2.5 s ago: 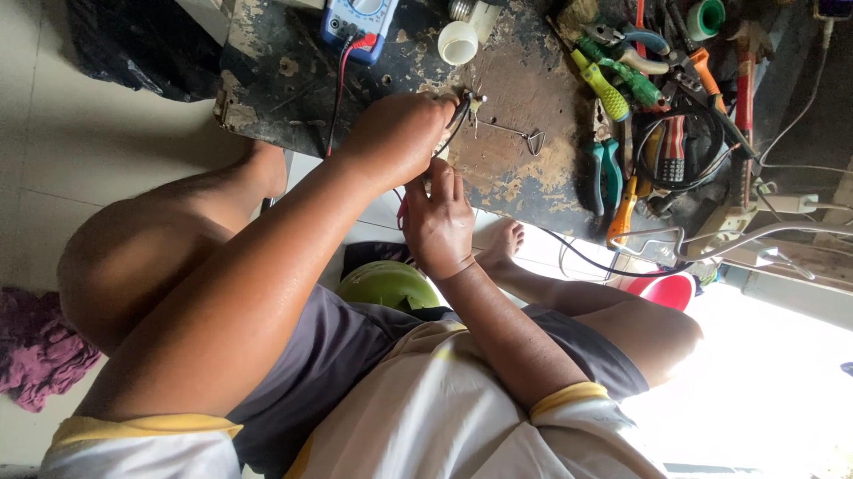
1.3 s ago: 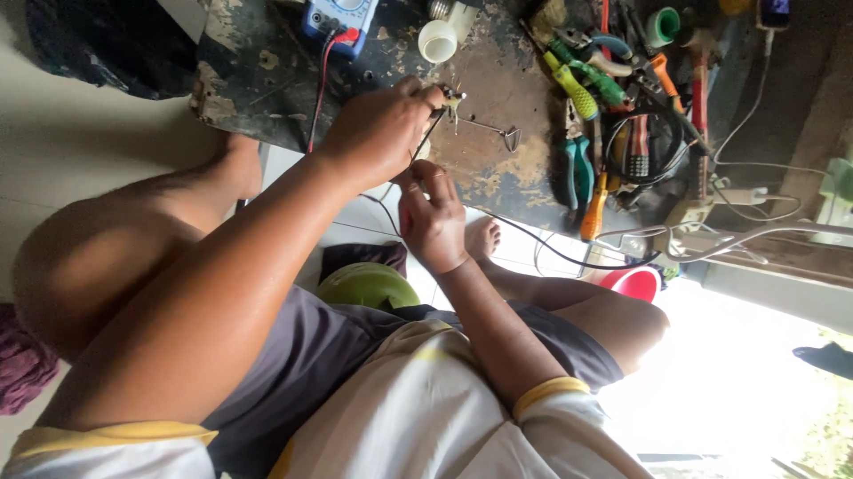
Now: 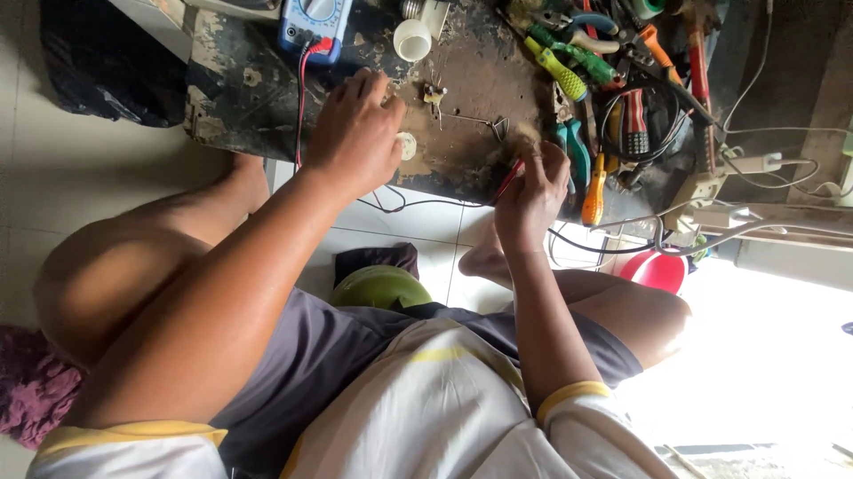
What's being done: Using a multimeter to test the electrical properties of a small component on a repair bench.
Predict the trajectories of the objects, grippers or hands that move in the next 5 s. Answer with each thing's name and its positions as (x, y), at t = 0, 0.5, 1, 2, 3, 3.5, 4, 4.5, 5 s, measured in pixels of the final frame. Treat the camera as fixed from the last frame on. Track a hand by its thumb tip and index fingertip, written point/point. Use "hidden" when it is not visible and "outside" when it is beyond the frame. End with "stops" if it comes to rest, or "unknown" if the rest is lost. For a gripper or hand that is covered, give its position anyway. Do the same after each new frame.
thin metal tool with loop handle: (481, 122) (474, 120) (468, 143) (457, 188) (449, 174) (441, 158) (447, 170) (447, 167) (447, 159)
small round white LED board: (405, 145) (405, 145) (405, 145) (442, 162) (441, 159) stops
left hand: (396, 137)/(393, 111) (405, 145)/(399, 144) (418, 160)/(409, 147) (434, 172)/(434, 149) (425, 192)/(437, 171) (420, 198)/(430, 171) (422, 192)/(435, 168) (417, 198)/(427, 174) (419, 199)/(431, 177)
right hand: (530, 183)/(519, 139) (494, 139)/(500, 130) (497, 173)/(492, 179) (467, 211)/(461, 199) (454, 202)/(451, 180) (452, 182)/(446, 162) (455, 192)/(451, 176) (454, 193)/(449, 171) (454, 182)/(451, 165)

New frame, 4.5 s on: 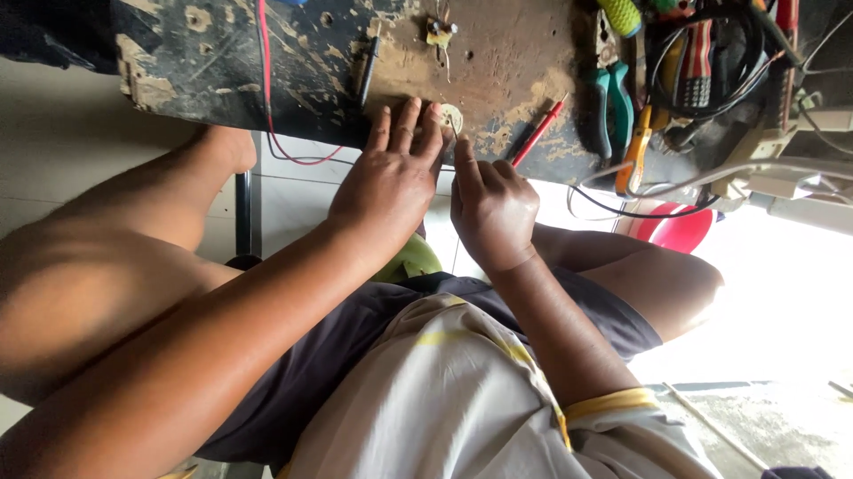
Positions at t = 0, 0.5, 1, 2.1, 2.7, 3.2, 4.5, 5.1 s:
left hand: (419, 172)/(432, 140) (423, 173)/(436, 145) (426, 170)/(443, 137) (432, 166)/(446, 138) stops

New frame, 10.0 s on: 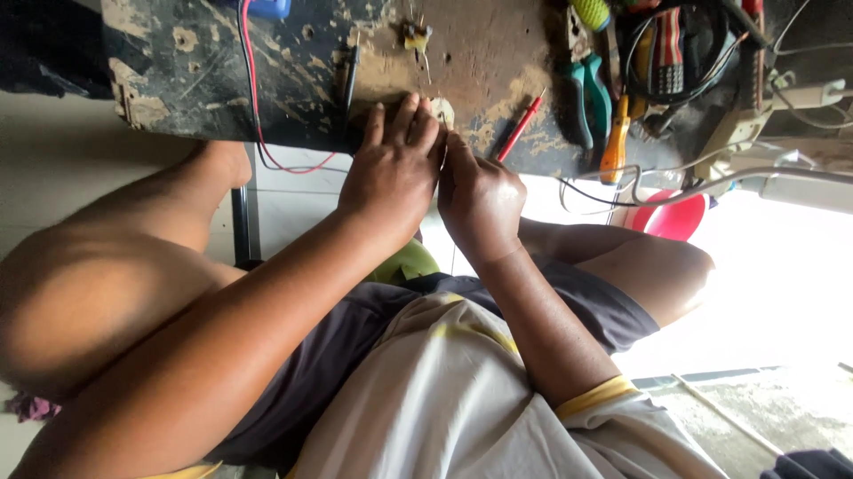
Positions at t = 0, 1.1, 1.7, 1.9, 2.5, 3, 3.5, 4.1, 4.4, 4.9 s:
thin metal tool with loop handle: (445, 126) (445, 124) (445, 126) (445, 124) (445, 123) (446, 125) (450, 119) (449, 124) (465, 123) (475, 147)
left hand: (422, 171)/(423, 156) (422, 177)/(423, 159) (428, 174)/(438, 125) (429, 176)/(431, 158) (428, 181)/(427, 166) (427, 180)/(431, 154) (426, 168)/(436, 130) (427, 169)/(431, 144) (424, 166)/(432, 131) (386, 171)/(420, 142)
right hand: (449, 160)/(449, 137) (448, 164)/(448, 139) (457, 156)/(444, 141) (455, 155)/(445, 131) (454, 155)/(444, 131) (453, 148)/(447, 133) (455, 146)/(449, 127) (456, 147)/(448, 133) (474, 147)/(464, 129) (489, 164)/(481, 153)

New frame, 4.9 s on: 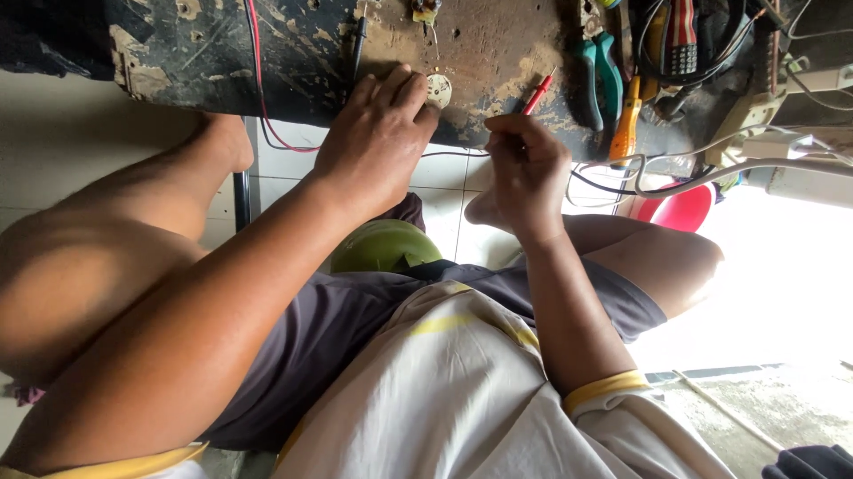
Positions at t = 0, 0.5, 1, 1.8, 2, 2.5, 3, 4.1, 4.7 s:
thin metal tool with loop handle: (484, 122) (507, 87) (502, 75) (522, 64) (491, 73) (481, 72) (488, 74) (482, 187) (480, 193)
small round white LED board: (436, 90) (438, 92) (436, 91) (438, 83) (439, 83) (436, 81) (441, 81) (450, 81) (457, 91)
left hand: (392, 148)/(427, 117) (402, 140)/(429, 119) (402, 137)/(425, 117) (420, 144)/(438, 96) (423, 147)/(428, 120) (427, 139)/(427, 118) (426, 142)/(429, 120) (436, 91)/(441, 57) (438, 98)/(457, 83)
right hand: (498, 140)/(490, 129) (523, 105)/(510, 94) (511, 78)/(503, 76) (496, 57)/(503, 64) (466, 64)/(481, 72) (460, 64)/(473, 72) (463, 66)/(474, 76) (471, 178)/(472, 185) (469, 186)/(469, 191)

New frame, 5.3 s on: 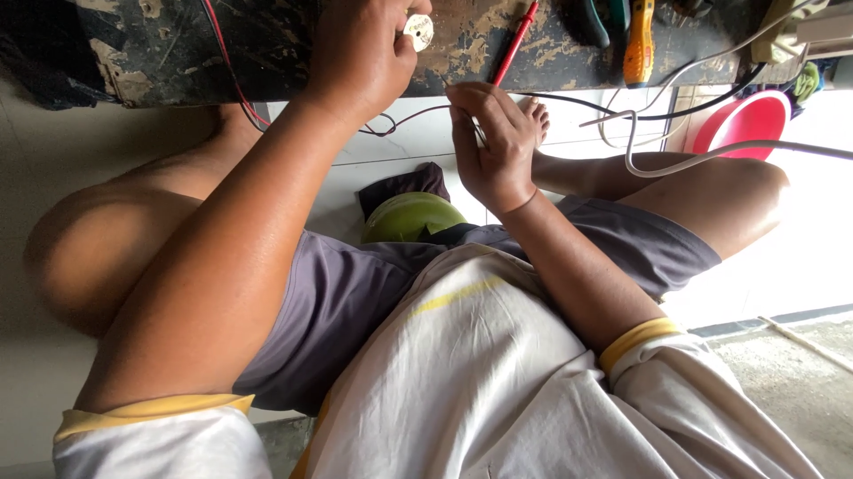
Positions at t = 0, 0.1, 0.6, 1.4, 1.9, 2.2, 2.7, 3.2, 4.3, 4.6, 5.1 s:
thin metal tool with loop handle: (469, 117) (465, 112) (451, 105) (447, 101) (449, 102) (449, 103) (450, 105) (447, 99) (452, 102) (459, 99) (482, 29)
left hand: (402, 36)/(422, 17) (400, 34)/(422, 15) (396, 38)/(411, 31) (400, 41)/(398, 54) (395, 38)/(396, 42) (398, 42)/(409, 30) (402, 54)/(405, 31) (409, 61)/(406, 36) (407, 58)/(405, 34) (407, 60)/(407, 34) (412, 55)/(404, 37)
right hand: (460, 98)/(447, 100) (454, 93)/(443, 88) (441, 90)/(432, 81) (439, 83)/(431, 73) (441, 89)/(429, 81) (444, 87)/(431, 80) (446, 88)/(433, 81) (445, 87)/(432, 80) (446, 86)/(434, 83) (455, 86)/(439, 78) (461, 64)/(448, 44)

